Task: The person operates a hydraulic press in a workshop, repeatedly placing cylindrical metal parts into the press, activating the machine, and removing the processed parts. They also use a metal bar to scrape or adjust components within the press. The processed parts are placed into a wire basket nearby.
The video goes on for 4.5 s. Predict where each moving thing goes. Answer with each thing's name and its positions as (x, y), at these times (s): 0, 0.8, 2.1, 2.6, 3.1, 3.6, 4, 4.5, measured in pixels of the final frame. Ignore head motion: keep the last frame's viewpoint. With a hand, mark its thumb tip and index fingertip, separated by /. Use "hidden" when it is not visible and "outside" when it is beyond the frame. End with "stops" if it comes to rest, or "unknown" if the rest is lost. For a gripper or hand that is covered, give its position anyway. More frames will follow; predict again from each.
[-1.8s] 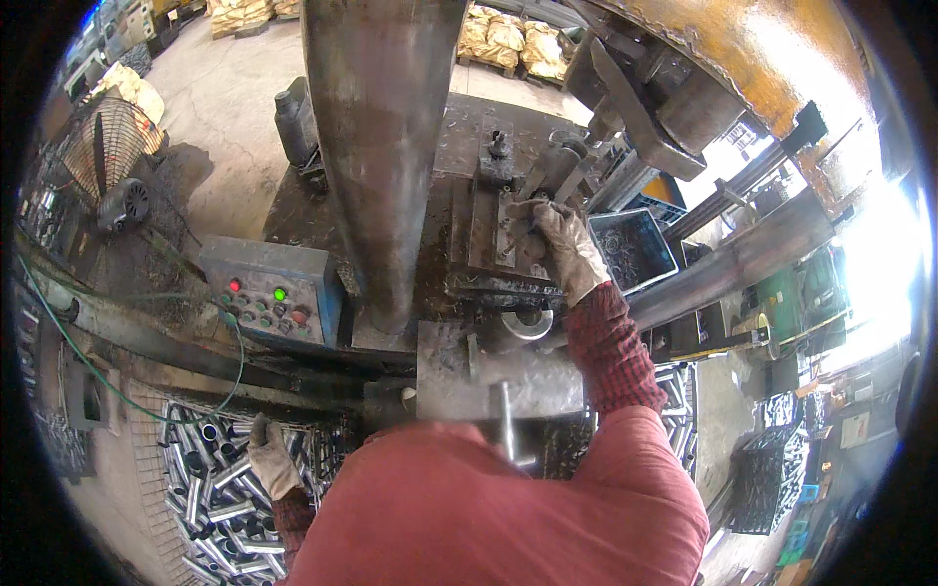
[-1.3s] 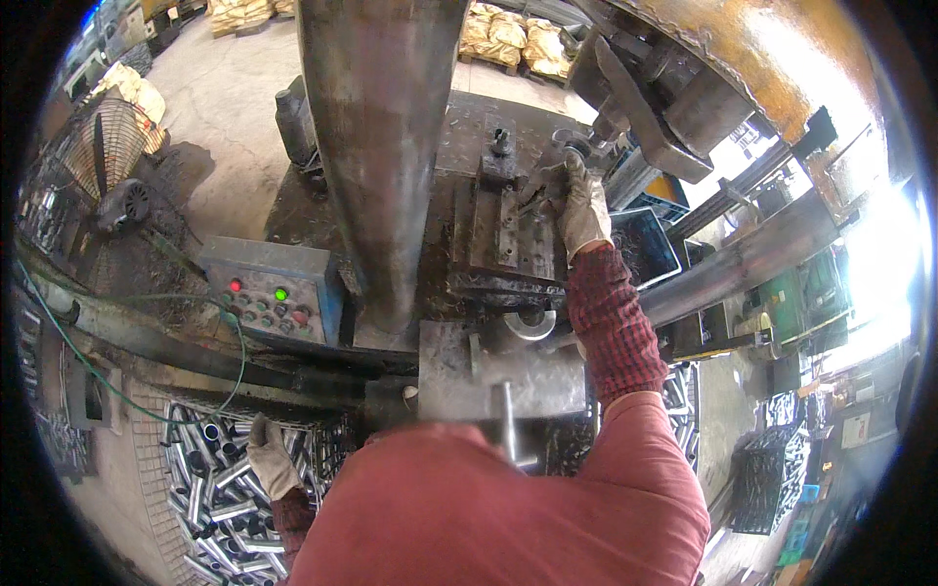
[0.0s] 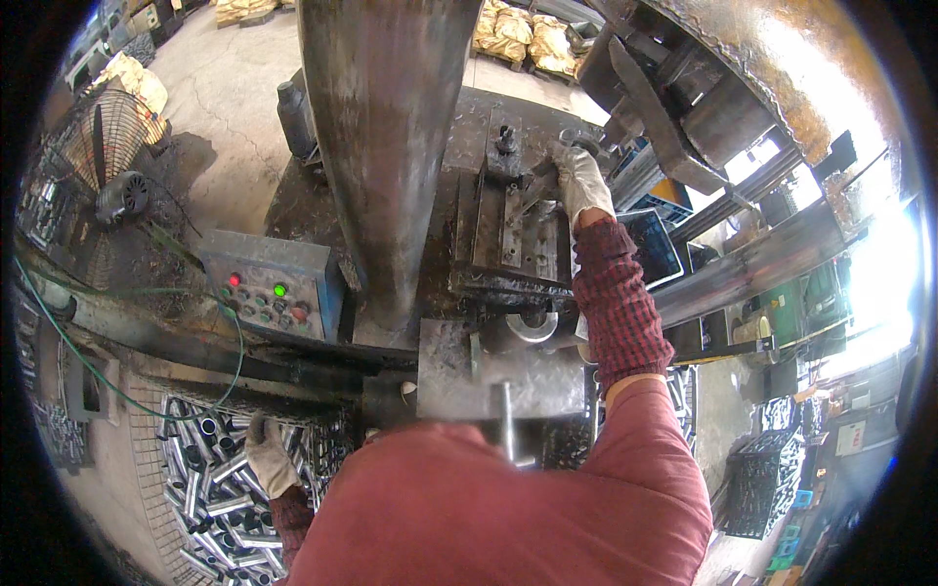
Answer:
dark hex key: (539, 170) (552, 143) (593, 417) (631, 433) (649, 423) (639, 433) (637, 439) (639, 445)
left hand: (269, 422)/(261, 413) (263, 423)/(255, 414) (488, 301)/(493, 284) (500, 253)/(490, 247) (496, 256)/(477, 248) (492, 222)/(481, 209) stops
right hand: (555, 142)/(544, 156) (569, 124)/(562, 127) (636, 418)/(621, 415) (662, 433)/(649, 432) (678, 414)/(658, 421) (673, 432)/(656, 436) (664, 435)/(652, 440) (669, 443)/(653, 446)

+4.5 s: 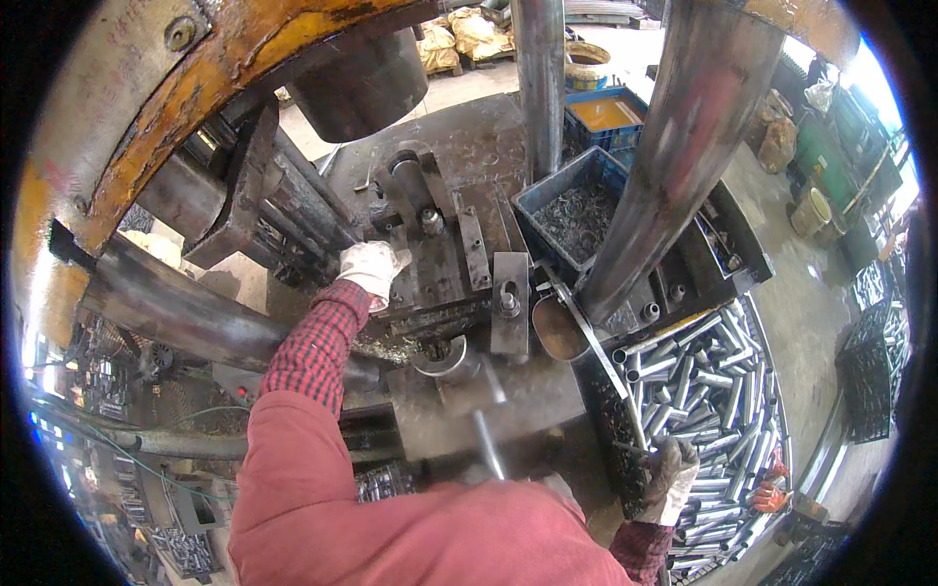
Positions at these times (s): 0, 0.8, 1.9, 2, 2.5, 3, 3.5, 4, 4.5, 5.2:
flat steel guide bar: (402, 268) (402, 268) (400, 263) (397, 258) (379, 267) (381, 275) (374, 290) (363, 299) (353, 311) (348, 337)
dark hex key: (633, 450) (637, 457) (630, 446) (633, 446) (648, 463) (637, 453) (627, 452) (624, 448) (624, 447) (617, 441)
left hand: (399, 260)/(382, 261) (388, 237)/(380, 230) (413, 279)/(387, 280) (411, 273)/(401, 274) (384, 271)/(374, 269) (379, 280)/(381, 277) (368, 302)/(377, 299) (348, 307)/(359, 303) (330, 312)/(360, 311) (328, 343)/(360, 334)
right hand: (671, 441)/(660, 444) (674, 443)/(664, 447) (668, 432)/(654, 440) (669, 436)/(656, 441) (685, 456)/(670, 460) (673, 441)/(660, 445) (661, 436)/(652, 441) (656, 432)/(646, 441) (653, 432)/(645, 438) (642, 426)/(634, 432)

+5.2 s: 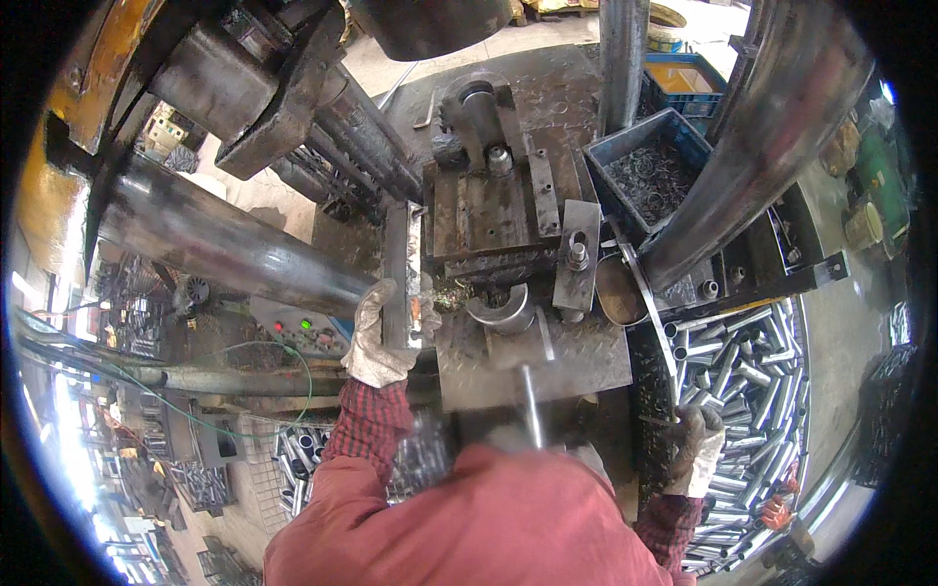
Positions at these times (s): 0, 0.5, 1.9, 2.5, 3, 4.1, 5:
flat steel guide bar: (402, 274) (417, 290) (450, 327) (442, 338) (443, 339) (428, 345) (430, 354)
dark hex key: (663, 420) (558, 369) (478, 370) (476, 376) (471, 378) (620, 361) (606, 306)
left hand: (377, 280)/(413, 272) (394, 297)/(430, 286) (437, 343)/(454, 334) (417, 345)/(444, 346) (415, 357)/(434, 350) (408, 360)/(419, 354) (405, 372)/(420, 362)
right hand: (691, 409)/(681, 414) (560, 385)/(559, 373) (461, 363)/(464, 372) (460, 370)/(459, 366) (456, 366)/(456, 371) (608, 369)/(609, 362) (604, 287)/(612, 286)

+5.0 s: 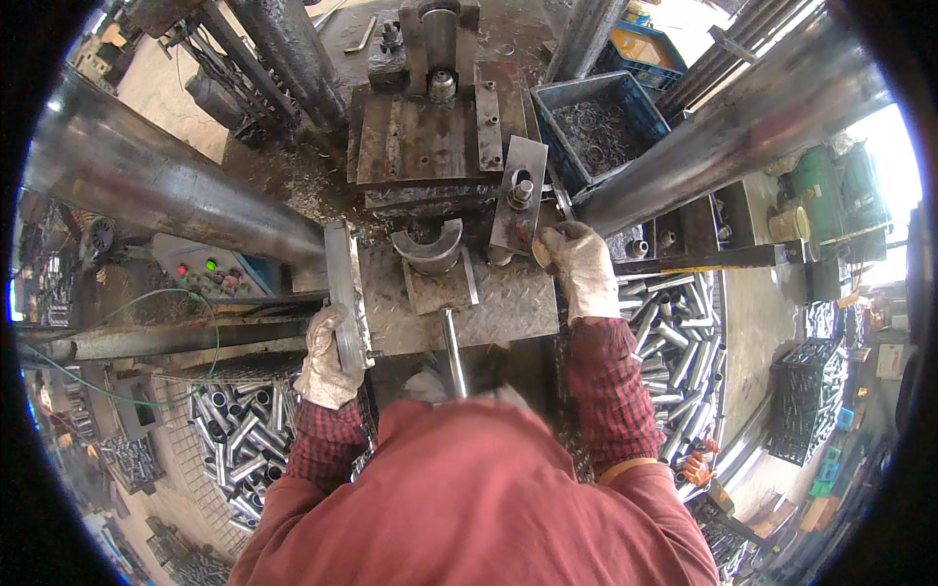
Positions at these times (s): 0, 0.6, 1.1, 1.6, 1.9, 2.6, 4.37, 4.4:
flat steel guide bar: (347, 296) (350, 304) (373, 277) hidden hidden hidden (158, 517) (158, 517)
dark hex key: (542, 252) (492, 281) (479, 267) hidden hidden hidden hidden hidden
left hand: (321, 318)/(336, 305) (355, 319)/(350, 308) (389, 320)/(365, 310) (446, 379)/(420, 367) (427, 409)/(409, 386) (300, 439)/(297, 422) (167, 524)/(163, 511) (167, 524)/(164, 512)
right hand: (544, 232)/(550, 232) (519, 313)/(515, 300) (489, 309)/(494, 285) (399, 297)/(389, 284) (390, 332)/(369, 307) (260, 390)/(261, 377) unknown

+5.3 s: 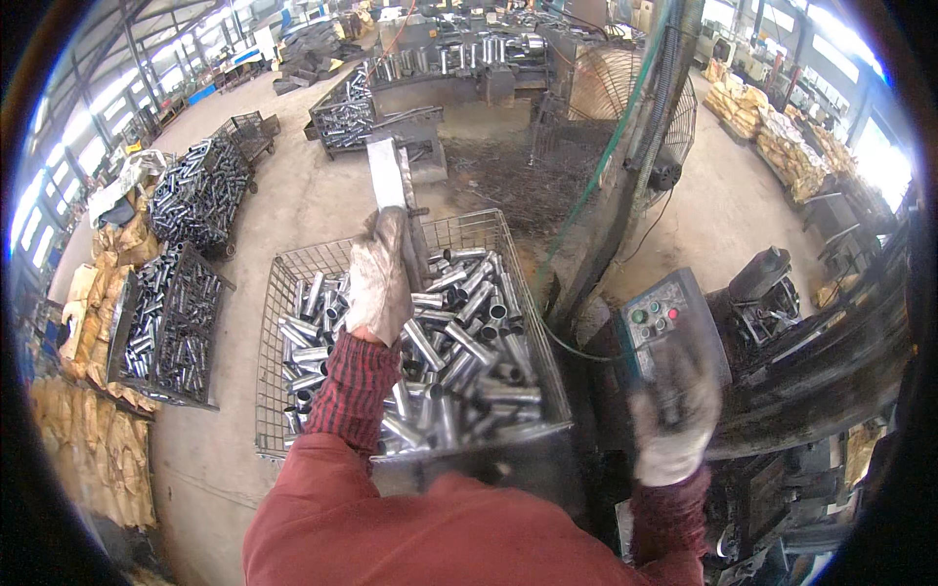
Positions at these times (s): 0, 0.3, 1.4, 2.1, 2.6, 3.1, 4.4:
flat steel guide bar: (394, 208) (403, 202) (419, 213) (425, 250) (430, 260) (421, 259) (416, 256)
air blow gun with green hose: (668, 378) (529, 392) (511, 360) (516, 304) (523, 309) (520, 360) (520, 407)
left hand: (396, 212)/(415, 220) (403, 204)/(418, 209) (421, 223)/(428, 225) (425, 270)/(433, 272) (432, 281)/(436, 290) (411, 262)/(434, 287) (396, 257)/(433, 268)
right hand: (641, 376)/(663, 328) (536, 398)/(548, 390) (525, 385)/(523, 369) (531, 360)/(538, 329) (561, 351)/(576, 326) (543, 398)/(547, 378) (537, 444)/(547, 431)

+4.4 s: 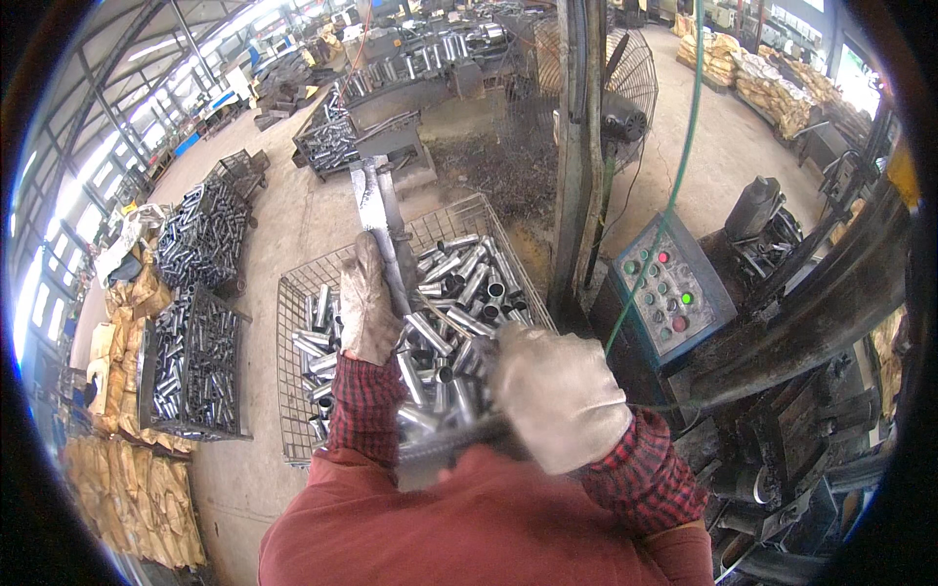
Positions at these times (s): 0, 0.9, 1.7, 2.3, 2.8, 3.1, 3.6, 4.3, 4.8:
flat steel guide bar: (381, 231) (397, 244) (435, 274) (444, 252) (517, 278) (516, 290) (510, 303) (501, 302) (491, 303)
air blow gun with green hose: (485, 347) (476, 335) (522, 297) (698, 384) (776, 477) (775, 468) (791, 448) (802, 423) (795, 430)
left hand: (361, 233)/(400, 241) (381, 246)/(410, 256) (409, 263)/(444, 288) (441, 271)/(448, 260) (517, 295)/(511, 285) (530, 314)/(517, 299) (523, 322)/(507, 314) (505, 321)/(494, 311) (495, 319)/(484, 316)
right hand: (508, 382)/(517, 369) (501, 373)/(501, 357) (549, 330)/(565, 313) (694, 396)/(713, 376) (769, 485)/(769, 477) (766, 477)/(766, 467) (783, 458)/(782, 449) (796, 422)/(795, 423) (791, 437)/(789, 433)

